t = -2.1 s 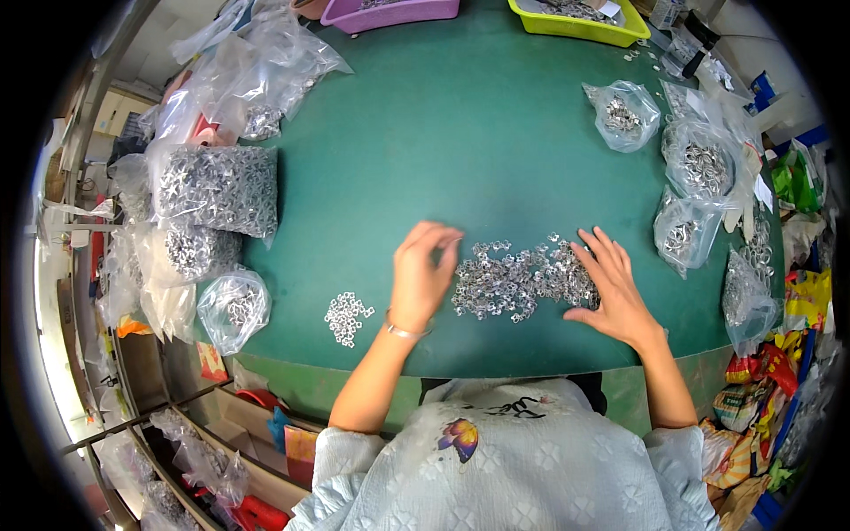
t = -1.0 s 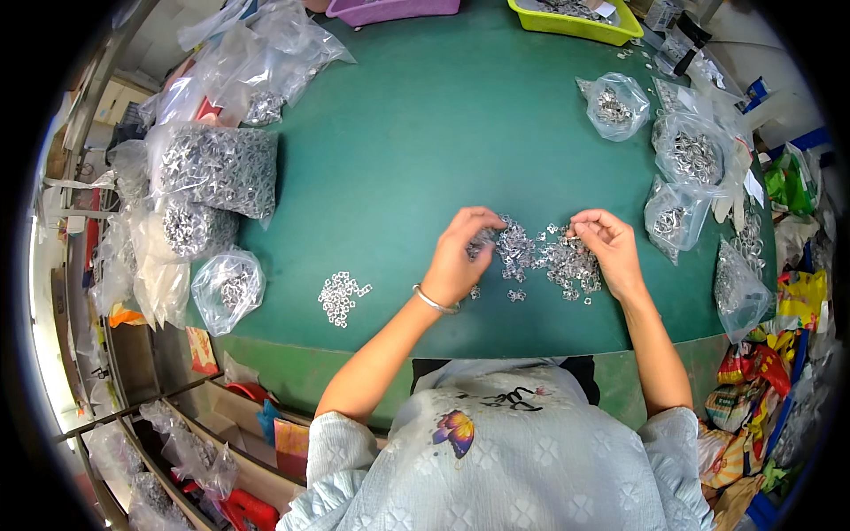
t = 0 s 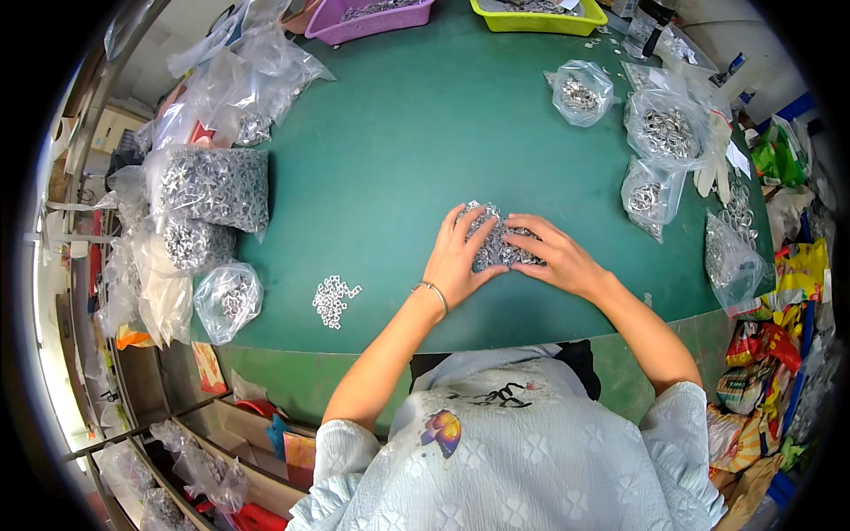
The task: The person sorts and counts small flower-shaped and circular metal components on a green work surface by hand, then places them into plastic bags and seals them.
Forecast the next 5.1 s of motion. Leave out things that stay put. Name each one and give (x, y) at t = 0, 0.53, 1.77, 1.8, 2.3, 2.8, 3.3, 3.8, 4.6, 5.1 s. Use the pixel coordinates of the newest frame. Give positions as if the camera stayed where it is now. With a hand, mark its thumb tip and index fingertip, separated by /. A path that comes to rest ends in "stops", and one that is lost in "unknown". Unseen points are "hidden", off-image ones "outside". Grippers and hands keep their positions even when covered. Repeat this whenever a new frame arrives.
left hand: (498, 270)/(494, 219) (458, 211)/(462, 193) (416, 282)/(426, 269) (398, 282)/(404, 268) (439, 280)/(408, 228) (485, 251)/(487, 218) (490, 248)/(492, 222) unknown
right hand: (518, 269)/(508, 235) (557, 189)/(536, 189) (536, 269)/(542, 232) (538, 270)/(548, 223) (523, 267)/(523, 219) (516, 253)/(511, 233) (517, 250)/(516, 234) unknown

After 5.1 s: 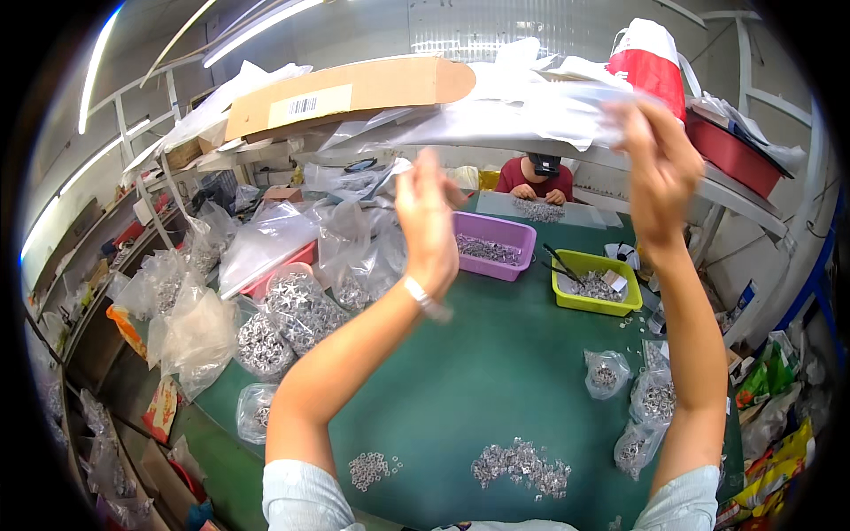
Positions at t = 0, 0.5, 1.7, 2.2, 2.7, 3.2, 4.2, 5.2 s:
large flat clear plastic bag: (538, 114) (517, 393) (451, 382) (494, 390) (495, 389) (500, 390) (541, 381) (549, 408)
left hand: (433, 157)/(447, 163) (438, 331)/(476, 341) (508, 404)/(495, 395) (478, 384)/(464, 389) (496, 388)/(485, 391) (509, 391)/(496, 389) (532, 338)/(525, 336) (524, 489)/(531, 481)
right hand: (626, 114)/(612, 113) (613, 354)/(604, 355) (502, 394)/(505, 392) (545, 441)/(557, 416) (525, 483)/(527, 463) (551, 448)/(551, 437) (583, 421)/(584, 412) (563, 469)/(557, 463)

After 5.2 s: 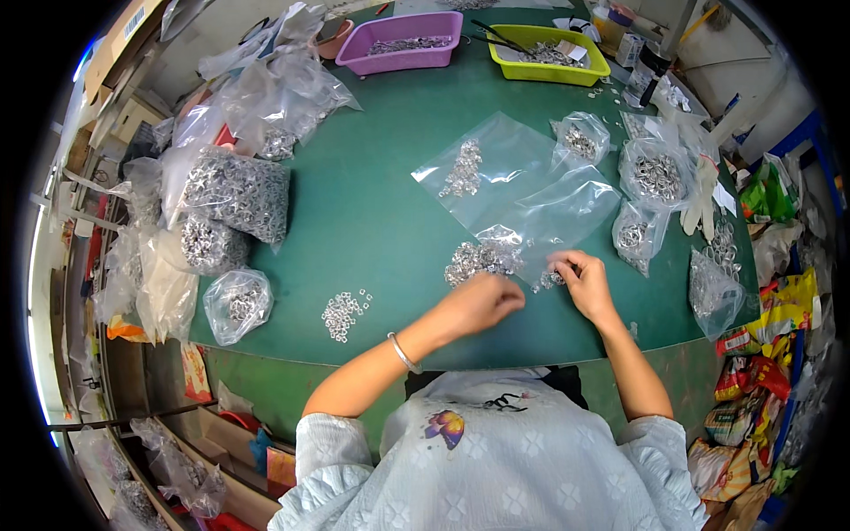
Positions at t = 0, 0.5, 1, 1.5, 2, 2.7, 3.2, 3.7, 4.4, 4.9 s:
pile of small silver flower-shaped metal parts: (483, 262) (483, 262) (483, 262) (480, 264) (491, 272) (496, 273) (551, 256) (589, 258) (525, 191) (475, 281)
large flat clear plastic bag: (518, 192) (518, 192) (518, 192) (518, 192) (518, 192) (518, 192) (518, 192) (519, 177) (496, 176) (507, 169)
left hand: (514, 295)/(521, 284) (518, 271)/(520, 243) (457, 295)/(467, 291) (407, 299)/(392, 270) (482, 284)/(481, 247) (475, 273)/(483, 252) (552, 257)/(545, 218) (531, 237)/(509, 236) (516, 204)/(502, 207) (473, 138)/(466, 149)
right hand: (555, 264)/(548, 258) (548, 272)/(537, 265) (529, 289)/(525, 279) (506, 306)/(517, 229) (492, 292)/(483, 253) (514, 247)/(511, 236) (547, 225)/(537, 225) (580, 225)/(568, 226) (541, 166)/(527, 167) (529, 273)/(519, 247)

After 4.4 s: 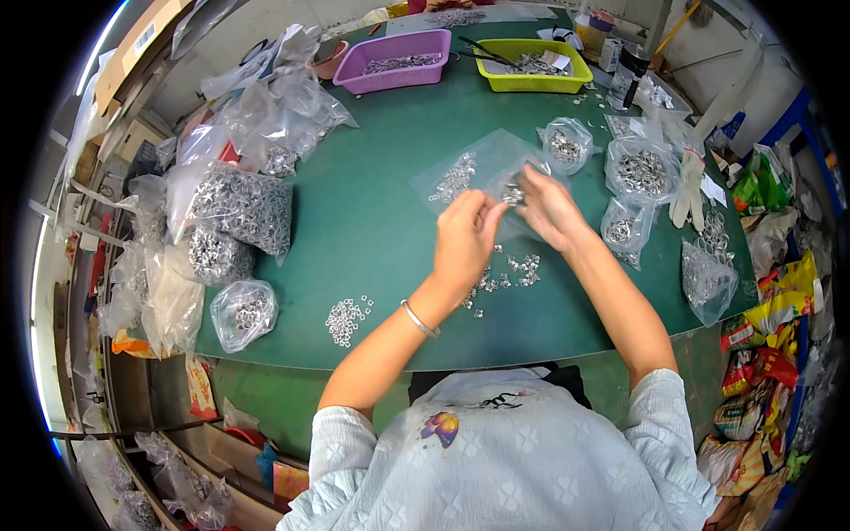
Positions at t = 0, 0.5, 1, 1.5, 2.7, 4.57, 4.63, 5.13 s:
pile of small silver flower-shaped metal parts: (513, 195) (469, 282) (469, 282) (469, 282) (469, 282) (468, 288) (468, 291) (485, 336)
large flat clear plastic bag: (485, 183) (497, 176) (512, 199) (503, 214) stops
left hand: (504, 207)/(491, 211) (460, 148)/(454, 158) (494, 216)/(489, 205) (502, 357)/(528, 367) (509, 340)/(542, 352) (495, 337)/(532, 342) (494, 335)/(531, 340) (482, 334)/(519, 333)
right hand: (527, 171)/(515, 173) (522, 275)/(511, 251) (544, 316)/(533, 295) (525, 364)/(513, 344) (457, 82)/(452, 78) (470, 296)/(456, 259) (471, 302)/(458, 267) (513, 369)/(499, 346)

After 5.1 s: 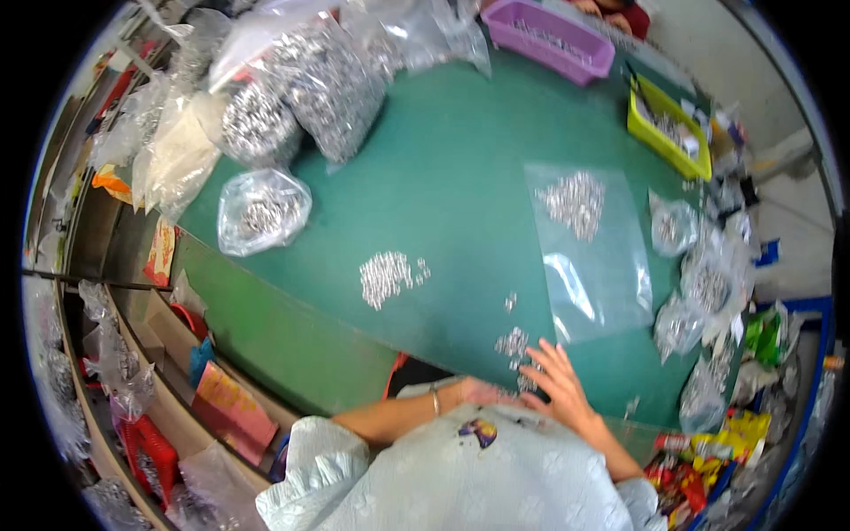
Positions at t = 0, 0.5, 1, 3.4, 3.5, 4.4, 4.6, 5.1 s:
pile of small silver flower-shaped metal parts: (515, 354) (513, 388) hidden (584, 250) (586, 245) (565, 211) stops
large flat clear plastic bag: (588, 250) (588, 250) (588, 250) (589, 224) (591, 223) (550, 250) stops
left hand: (507, 348)/(538, 362) (517, 358)/(542, 383) (506, 362)/(525, 377) (572, 227)/(577, 222) (574, 220)/(575, 213) (587, 333)/(592, 294) (591, 330)/(592, 288) (590, 322)/(588, 277)
right hand: (523, 396)/(523, 371) (507, 369)/(499, 337) (507, 408)/(490, 389) (627, 279)/(626, 275) (626, 278)/(625, 273) (489, 67)/(490, 51) (498, 63)/(494, 60) (528, 88)/(524, 85)

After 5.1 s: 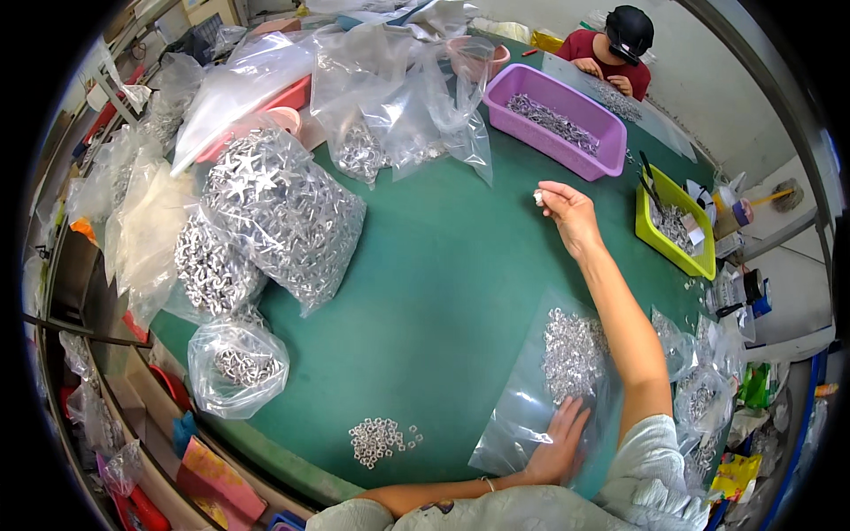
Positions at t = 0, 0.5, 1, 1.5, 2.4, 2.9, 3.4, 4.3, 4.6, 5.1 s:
small shiny metal piece: (538, 196) (530, 224) (525, 240) (560, 400) (583, 491) (599, 479) (663, 432) (672, 442) stops
small tapered clear bag of metal parts: (685, 491) (685, 491) (685, 491) (685, 491) (685, 491) (685, 491) (685, 491) (685, 491) (688, 481) (698, 514)
left hand: (582, 449)/(585, 409) (583, 446)/(587, 409) (581, 446)/(587, 410) (568, 484)/(585, 479) (572, 487)/(580, 479) (587, 481)/(591, 473) (578, 490)/(585, 479) (490, 462)/(522, 444) (472, 446)/(496, 430) (486, 435)/(492, 429)
right hand: (539, 194)/(534, 187) (533, 228)/(530, 217) (525, 243)/(518, 235) (559, 408)/(554, 386) (576, 496)/(587, 483) (599, 479)/(603, 470) (665, 434)/(666, 435) (666, 484)/(682, 494) (680, 474)/(685, 469) (710, 501)/(710, 494)

